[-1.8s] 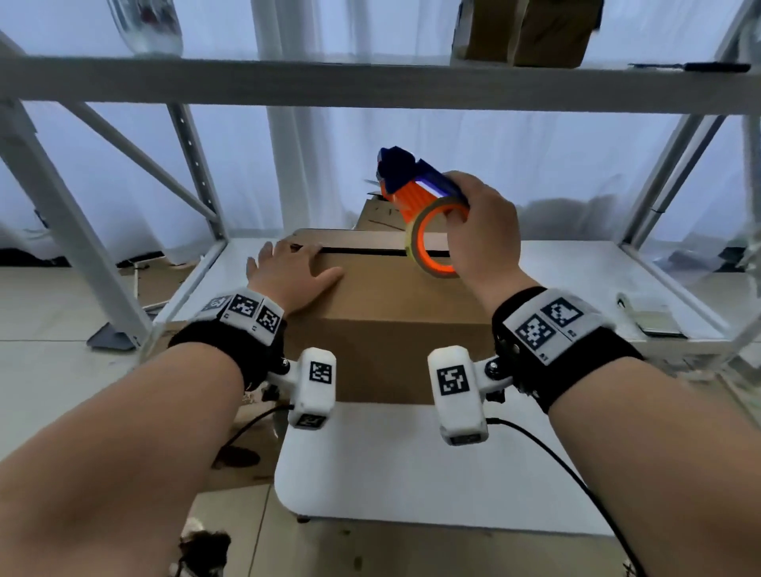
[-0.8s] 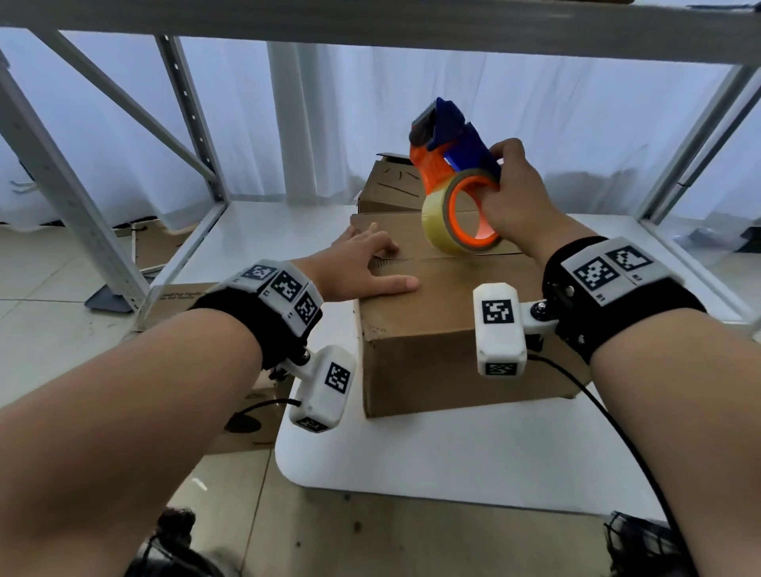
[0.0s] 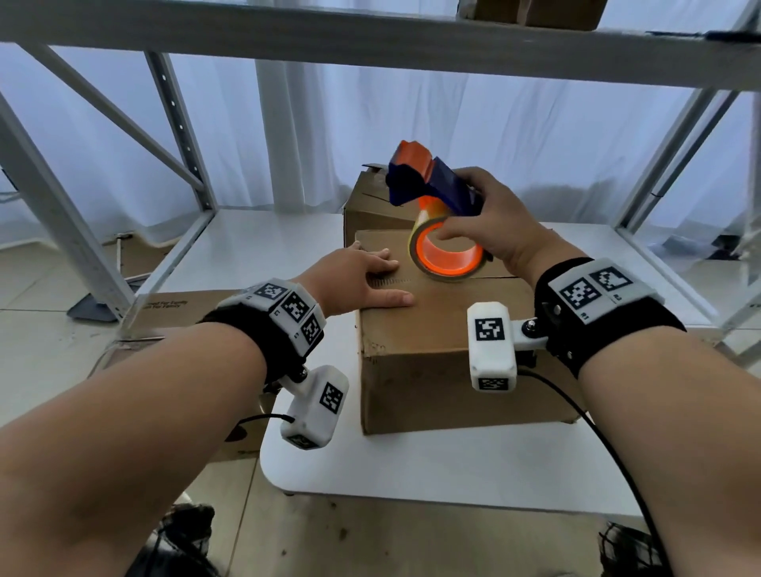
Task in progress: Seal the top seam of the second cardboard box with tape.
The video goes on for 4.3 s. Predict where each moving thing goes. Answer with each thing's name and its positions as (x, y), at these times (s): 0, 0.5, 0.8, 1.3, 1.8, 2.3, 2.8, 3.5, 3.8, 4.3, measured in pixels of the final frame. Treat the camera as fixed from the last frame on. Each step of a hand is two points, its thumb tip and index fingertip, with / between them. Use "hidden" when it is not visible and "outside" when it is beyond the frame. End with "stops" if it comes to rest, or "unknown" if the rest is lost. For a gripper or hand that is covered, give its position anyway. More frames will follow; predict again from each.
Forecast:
orange and blue tape dispenser: (438, 208) (434, 202) (433, 228) (427, 233) (417, 239) (408, 240) (428, 250) (426, 218) (417, 209) (435, 250)
left hand: (412, 299)/(399, 262) (407, 290)/(397, 258) (405, 286)/(397, 258) (330, 178)/(365, 233) (353, 230)/(357, 243) (336, 235)/(332, 238) (333, 234)/(328, 246) (331, 207)/(323, 223) (321, 207)/(313, 221) (301, 249)/(298, 260)
right hand: (431, 229)/(438, 186) (421, 211)/(425, 175) (418, 229)/(409, 193) (406, 240)/(406, 206) (394, 244)/(397, 211) (386, 245)/(383, 212) (399, 263)/(396, 217) (395, 242)/(394, 174) (384, 231)/(380, 163) (405, 267)/(403, 210)

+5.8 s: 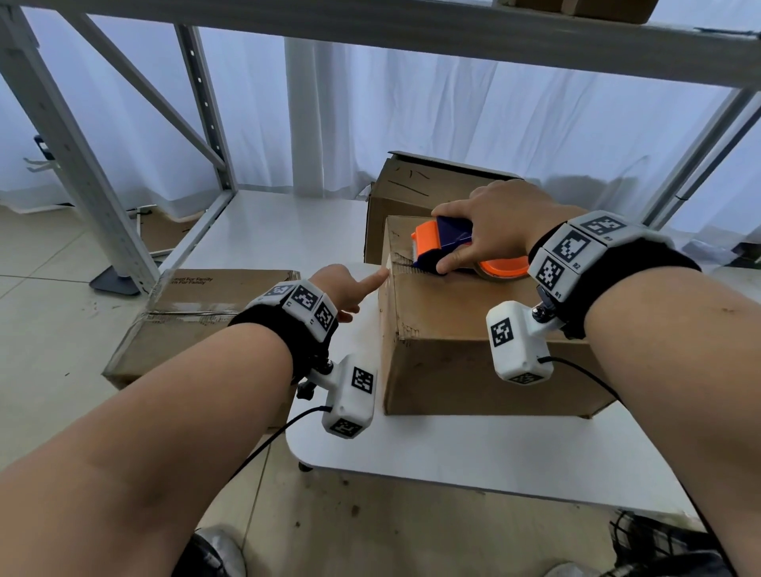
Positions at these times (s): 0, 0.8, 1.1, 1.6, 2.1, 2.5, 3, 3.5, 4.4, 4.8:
orange and blue tape dispenser: (461, 246) (464, 245) (467, 243) (468, 243) (466, 237) (472, 249) (468, 250) (443, 248) (504, 261) (500, 263)
large brown cardboard box: (490, 321) (490, 321) (490, 321) (490, 321) (490, 321) (490, 321) (490, 321) (475, 328) (487, 331) (485, 331)
left hand: (388, 266)/(357, 301) (402, 238)/(393, 266) (421, 249)/(409, 246) (438, 293)/(423, 230) (432, 284)/(415, 238) (426, 282)/(411, 237) (448, 293)/(416, 243) (397, 270)/(390, 238) (432, 281)/(413, 234) (467, 290)/(436, 242)
right hand: (433, 270)/(433, 215) (433, 268)/(433, 210) (434, 264)/(436, 208) (434, 262)/(437, 206) (441, 262)/(431, 196) (451, 276)/(439, 210) (444, 274)/(438, 210) (417, 255)/(402, 217) (477, 274)/(462, 225) (473, 277)/(458, 230)

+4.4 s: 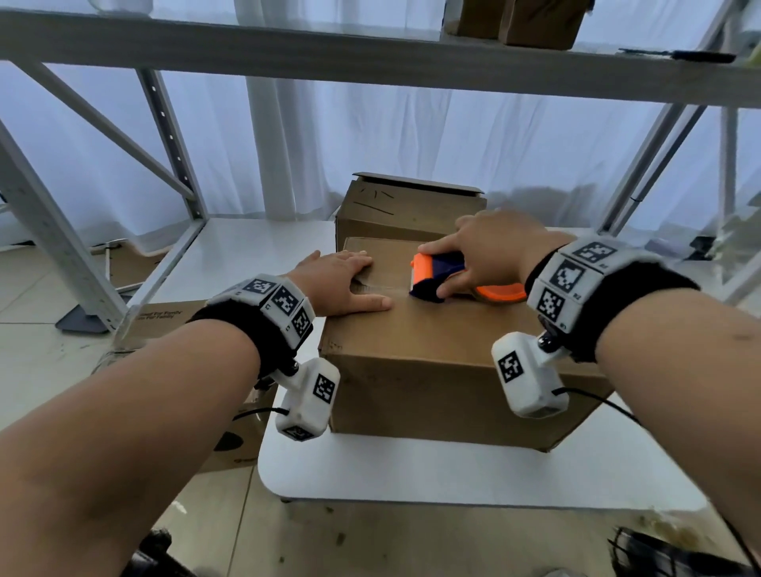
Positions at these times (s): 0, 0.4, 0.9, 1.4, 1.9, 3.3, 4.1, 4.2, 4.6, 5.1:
orange and blue tape dispenser: (458, 276) (455, 278) (454, 280) (428, 278) (401, 275) (452, 280) (455, 280) (460, 278) (476, 279) (477, 277)
large brown cardboard box: (449, 345) (447, 345) (447, 345) (423, 345) (402, 343) stops
left hand: (391, 300)/(373, 255) (426, 306)/(396, 261) (410, 310)/(379, 266) (387, 310)/(366, 273) (372, 304)/(361, 260) (357, 298)/(325, 261) (398, 308)/(377, 272) (396, 307)/(377, 272) (406, 309)/(377, 270) (404, 307)/(381, 271)
right hand: (432, 291)/(417, 244) (429, 294)/(415, 249) (430, 297)/(417, 250) (402, 296)/(390, 246) (378, 293)/(365, 247) (425, 296)/(415, 251) (427, 297)/(414, 248) (434, 295)/(420, 249) (448, 292)/(436, 248) (450, 289)/(438, 241)

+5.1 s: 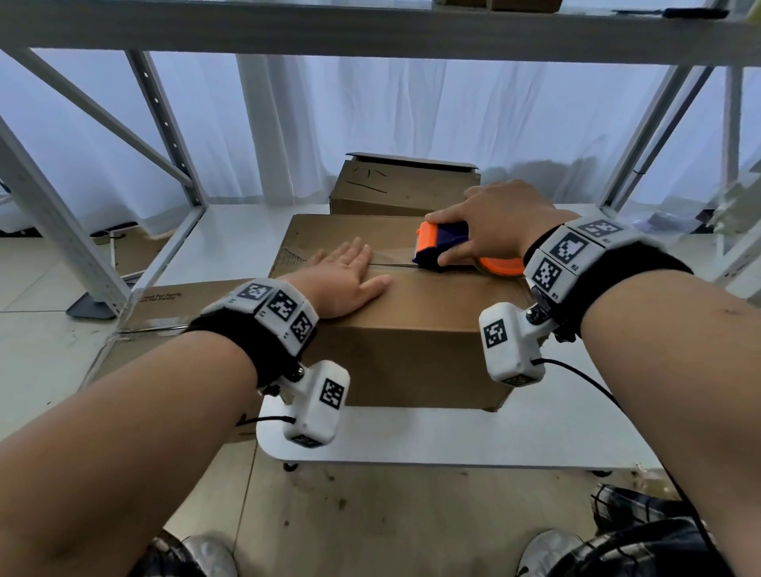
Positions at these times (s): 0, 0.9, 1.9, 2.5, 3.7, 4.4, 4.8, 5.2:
orange and blue tape dispenser: (461, 247) (431, 245) (438, 244) (475, 250) (453, 251) (492, 256) stops
large brown cardboard box: (388, 313) (364, 313) (354, 315) (359, 314) (344, 313) stops
left hand: (389, 278)/(368, 246) (373, 278)/(354, 244) (385, 280)/(366, 237) (384, 276)/(364, 239) (409, 284)/(389, 243) (358, 272)/(324, 235) (364, 268)/(325, 234) (431, 280)/(399, 240)
right hand: (434, 260)/(424, 214) (401, 260)/(394, 212) (403, 262)/(399, 213) (441, 261)/(434, 222) (415, 257)/(411, 218) (454, 255)/(451, 220) (457, 256)/(455, 219) (460, 254)/(460, 219)

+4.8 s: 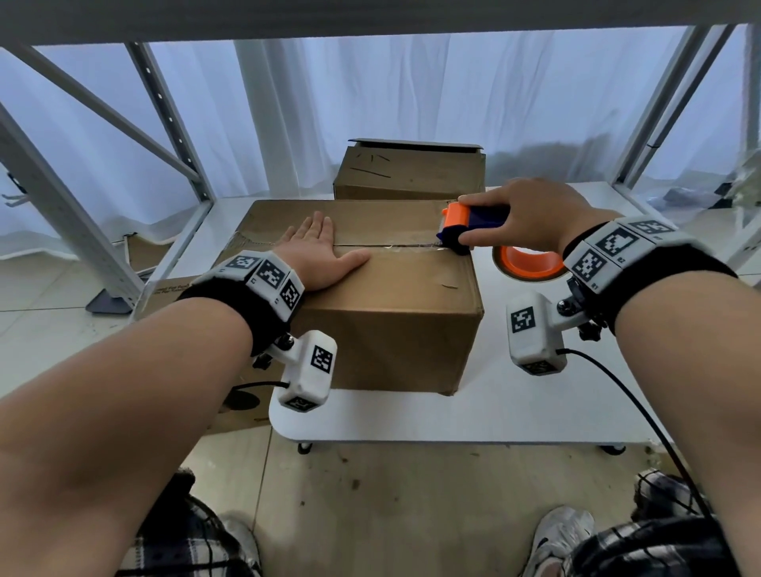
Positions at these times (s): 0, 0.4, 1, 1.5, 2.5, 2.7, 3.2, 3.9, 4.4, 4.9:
orange and blue tape dispenser: (495, 236) (504, 233) (522, 232) (539, 224) (555, 244) (550, 242) (566, 260) (583, 271) (615, 300) (599, 307)
large brown cardboard box: (348, 294) (348, 294) (348, 294) (348, 294) (342, 275) (341, 275) (347, 273) stops
left hand: (367, 250)/(328, 219) (434, 259)/(402, 222) (450, 264)/(423, 224) (484, 264)/(417, 223) (464, 264)/(429, 216) (463, 262)/(448, 221) (462, 262)/(455, 222) stops
right hand: (460, 233)/(458, 198) (463, 232)/(462, 197) (467, 233)/(461, 195) (481, 227)/(476, 192) (500, 241)/(499, 204) (496, 239)/(497, 203) (507, 257)/(507, 202) (518, 268)/(516, 214) (554, 294)/(548, 242) (543, 304)/(538, 263)

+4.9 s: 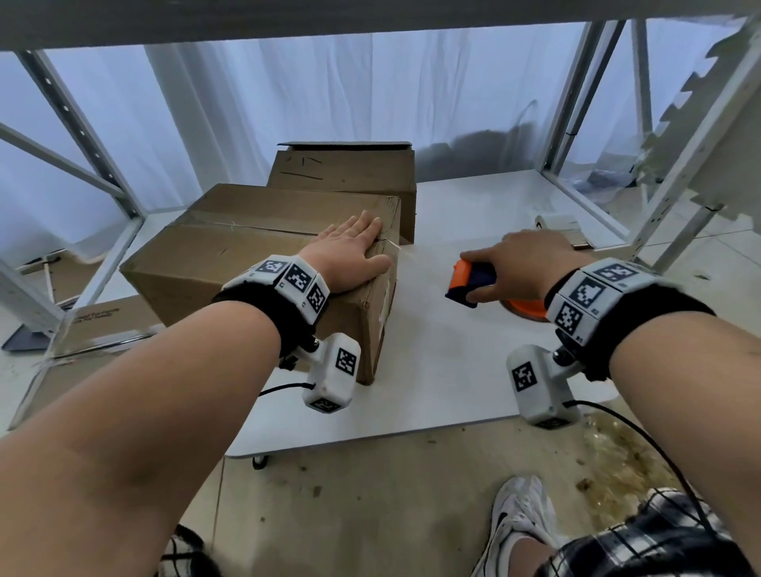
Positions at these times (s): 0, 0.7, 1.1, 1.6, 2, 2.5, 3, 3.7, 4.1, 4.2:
orange and blue tape dispenser: (495, 287) (432, 291) (465, 289) (454, 298) (422, 315) stops
large brown cardboard box: (275, 277) (275, 277) (275, 277) (276, 277) (287, 267) stops
left hand: (386, 257)/(380, 217) (385, 259)/(380, 218) (382, 261)/(379, 218) (355, 286)/(367, 234) (340, 275)/(367, 233) (340, 277)/(366, 235) (342, 277)/(366, 237) (347, 269)/(366, 234) (360, 256)/(364, 234) (361, 256)/(363, 232)
right hand: (464, 289)/(459, 251) (427, 292)/(448, 281) (447, 295)/(469, 278) (436, 277)/(461, 298) (394, 227)/(390, 241) (365, 239)/(381, 268) (364, 252)/(376, 269) (361, 266)/(382, 286) (361, 287)/(374, 303) (362, 292)/(377, 306)

